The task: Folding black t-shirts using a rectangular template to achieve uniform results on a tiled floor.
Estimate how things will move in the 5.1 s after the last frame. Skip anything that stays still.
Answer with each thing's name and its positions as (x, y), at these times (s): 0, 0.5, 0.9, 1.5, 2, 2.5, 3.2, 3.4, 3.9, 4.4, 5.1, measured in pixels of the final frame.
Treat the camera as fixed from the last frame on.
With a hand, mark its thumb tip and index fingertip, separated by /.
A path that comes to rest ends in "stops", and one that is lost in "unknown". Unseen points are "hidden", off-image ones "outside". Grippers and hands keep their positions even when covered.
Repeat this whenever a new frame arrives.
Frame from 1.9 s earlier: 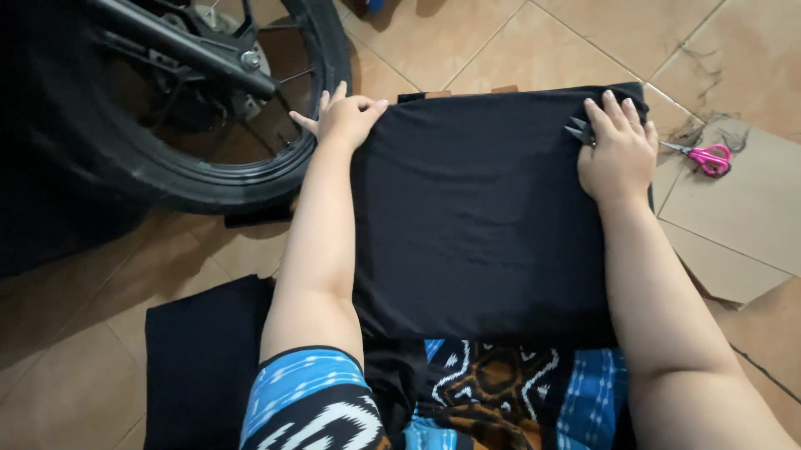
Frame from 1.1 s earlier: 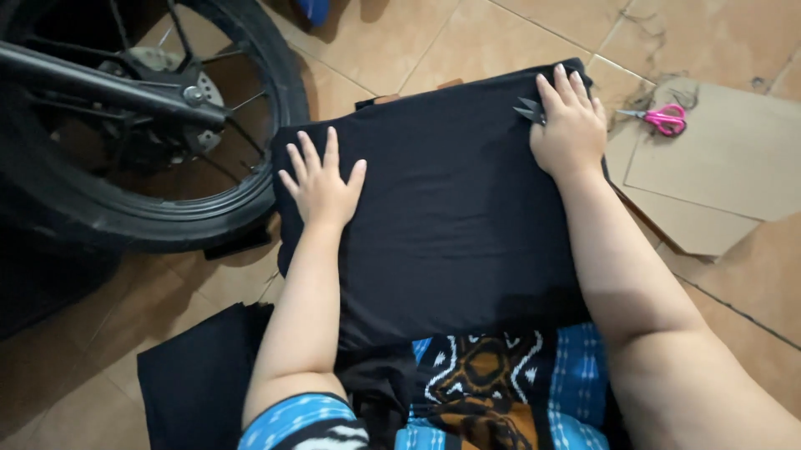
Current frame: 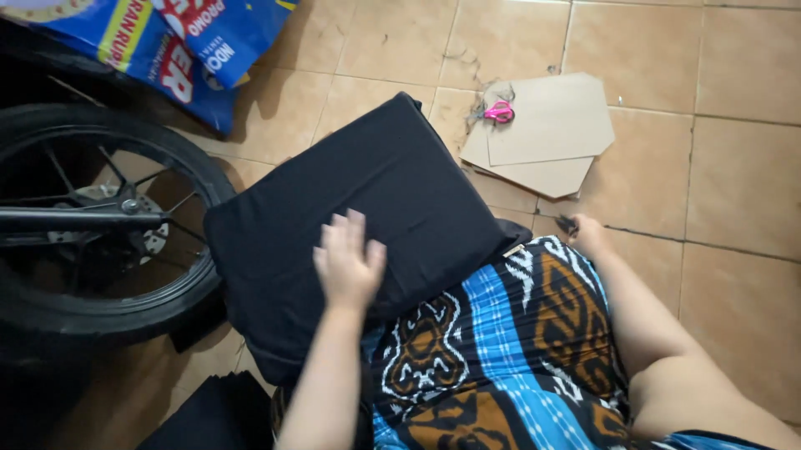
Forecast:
black long-sleeved t-shirt: (357, 231) (359, 234) (361, 232) (353, 235) (353, 237) (349, 238) (294, 269) (294, 269) (353, 259) (361, 253) (346, 257)
beige cardboard template: (548, 120) (544, 114) (558, 120) (586, 78) (572, 132) (555, 136) (392, 260) (330, 259) (308, 269) stops
left hand: (378, 245)/(361, 213) (402, 270)/(384, 239) (404, 274)/(386, 241) (400, 272)/(381, 239) (402, 272)/(382, 240) (403, 268)/(382, 238) (357, 309)/(347, 283) (297, 319)/(284, 298) (270, 365)/(227, 363) (289, 376)/(245, 375) (286, 391)/(253, 373)
right hand: (568, 238)/(572, 221) (587, 150)/(590, 156) (610, 149)/(617, 151) (620, 81)/(622, 89) (602, 134)/(604, 139) (590, 150)/(593, 153) (447, 260)/(454, 233) (447, 227)/(446, 209) (500, 192)/(486, 212) (516, 186)/(523, 188) (510, 209)/(527, 193)

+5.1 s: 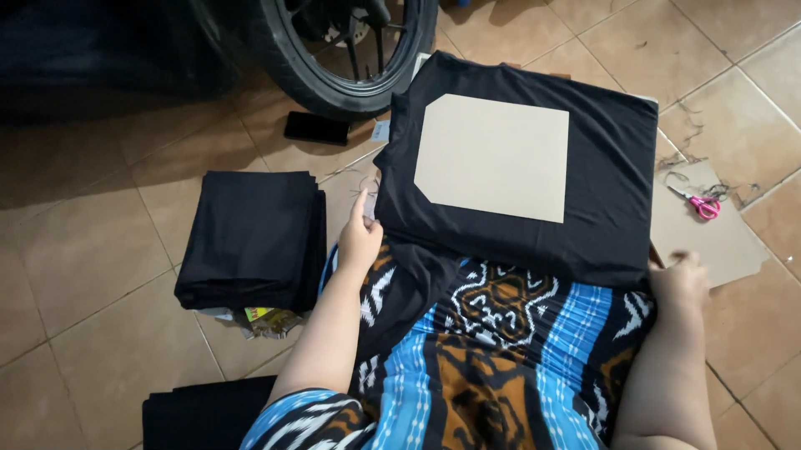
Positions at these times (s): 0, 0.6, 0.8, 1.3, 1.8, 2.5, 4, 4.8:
left hand: (373, 227)/(364, 191) (374, 231)/(367, 197) (375, 231)/(370, 200) (373, 231)/(368, 201) (376, 230)/(368, 203) (392, 161)/(383, 165) (428, 184)/(430, 166) (427, 179)/(430, 172)
right hand: (649, 261)/(674, 261) (554, 216)/(546, 195) (551, 225)/(548, 200) (543, 210)/(537, 199) (539, 209)/(534, 199) (538, 213)/(536, 208) (430, 86)/(437, 85) (438, 97)/(439, 98)

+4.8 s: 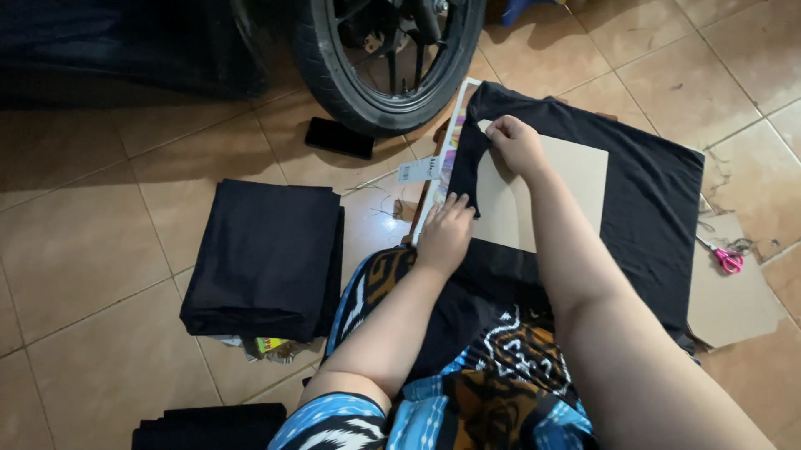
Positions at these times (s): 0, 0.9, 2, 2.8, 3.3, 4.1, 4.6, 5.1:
black long-sleeved t-shirt: (569, 212) (571, 230) (574, 221) (568, 215) (572, 225) (591, 229) stops
beige cardboard template: (544, 188) (535, 202) (546, 196) (546, 196) (545, 204) (546, 196) (552, 190) (552, 190)
left hand: (471, 218)/(474, 210) (459, 215)/(460, 199) (473, 230)/(475, 212) (470, 232)/(472, 211) (440, 212)/(441, 205) (459, 276)/(441, 266) (482, 284)/(455, 270) (462, 323)/(441, 314)
right hand: (490, 134)/(490, 134) (585, 246)/(589, 245) (556, 167)/(560, 160) (497, 99)/(507, 93) (593, 279)/(598, 262) (580, 280)/(585, 258) (548, 323)/(575, 266) (576, 316)/(580, 273)

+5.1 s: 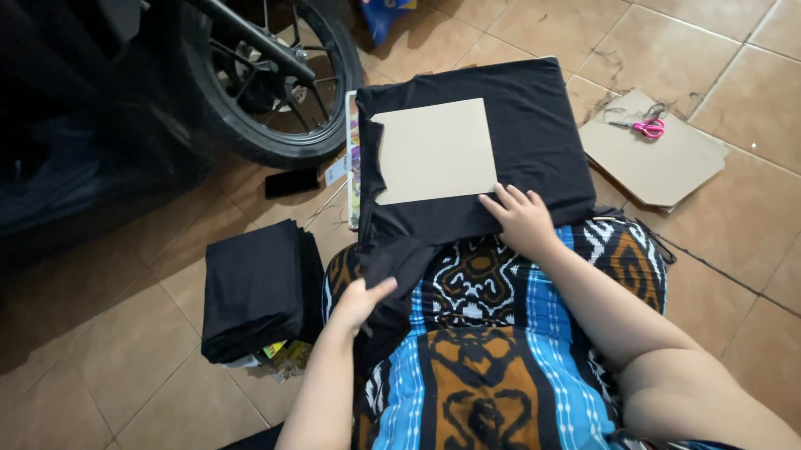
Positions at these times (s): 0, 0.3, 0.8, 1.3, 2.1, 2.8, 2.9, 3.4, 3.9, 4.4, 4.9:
black long-sleeved t-shirt: (469, 160) (472, 164) (466, 153) (456, 151) (456, 135) (461, 131) (462, 130) (456, 143) (454, 143) (447, 139) (447, 139)
left hand: (398, 281)/(388, 284) (375, 294)/(381, 296) (366, 351)/(361, 357) (338, 72)/(370, 75) (351, 186)/(343, 192) (351, 167)/(353, 174) (367, 168)/(359, 177) (351, 192)/(345, 200) (357, 198)/(338, 173) (352, 225)/(350, 229) (343, 239)/(345, 232)
right hand: (504, 234)/(483, 196) (585, 209)/(576, 197) (639, 216)/(632, 201) (639, 152)/(633, 145) (622, 158)/(611, 163) (622, 141)/(611, 152) (622, 142)/(612, 153) (618, 151)/(611, 156) (595, 159)/(598, 153) (589, 195)/(579, 194) (586, 199)/(580, 195)

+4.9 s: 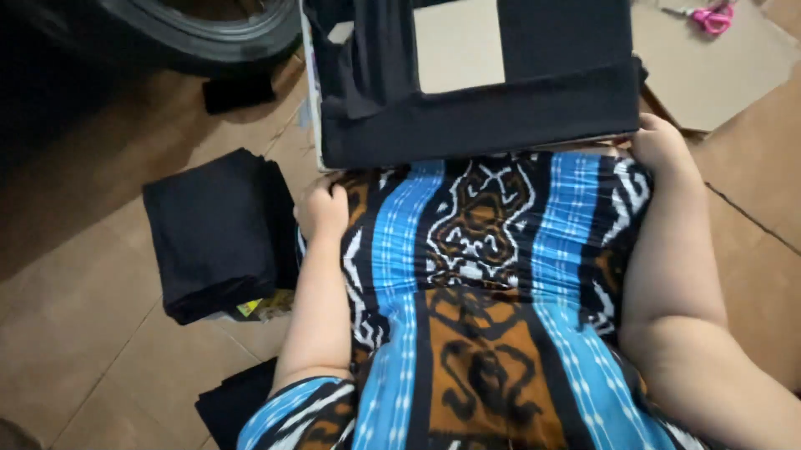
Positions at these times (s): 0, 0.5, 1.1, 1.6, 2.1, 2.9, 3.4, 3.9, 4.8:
black long-sleeved t-shirt: (476, 69) (476, 69) (474, 63) (480, 69) (452, 71) (438, 72) (454, 66) (468, 63) (506, 65)
left hand: (336, 188)/(338, 177) (325, 184)/(324, 185) (346, 136)/(336, 141) (338, 134)/(337, 126) (373, 109)/(345, 70) (366, 117)/(331, 66) (360, 110)/(354, 99) (352, 112)/(358, 109) (384, 93)/(405, 76)
right hand: (634, 136)/(624, 127) (630, 128)/(622, 131) (631, 98)/(627, 92) (654, 93)/(648, 90) (493, 11)/(492, 13) outside unknown

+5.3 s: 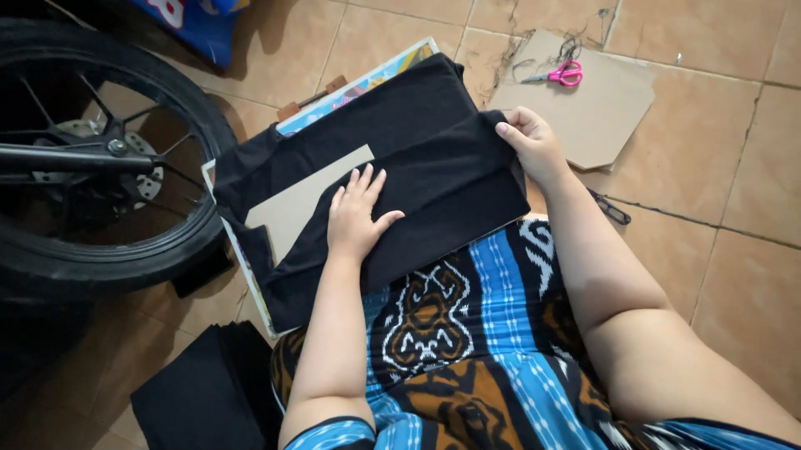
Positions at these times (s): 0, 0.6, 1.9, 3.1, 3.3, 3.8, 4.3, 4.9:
black long-sleeved t-shirt: (378, 188) (372, 189) (361, 202) (368, 192) stops
black thread snips: (609, 209) (609, 209) (573, 200) (528, 119) (512, 117) (516, 111) (513, 117) (510, 110)
left hand: (405, 212)/(384, 172) (406, 221)/(370, 168) (400, 218)/(366, 168) (459, 136)/(455, 108) (476, 134)/(469, 114) (481, 133)/(475, 130) (482, 139)/(475, 128) (477, 144)/(474, 141)
right hand: (499, 123)/(502, 130) (540, 113)/(544, 91) (579, 212)/(589, 202) (504, 118)/(503, 130) (487, 130)/(487, 137) (488, 134)/(491, 126) (480, 133)/(483, 121) (487, 123)/(487, 121)

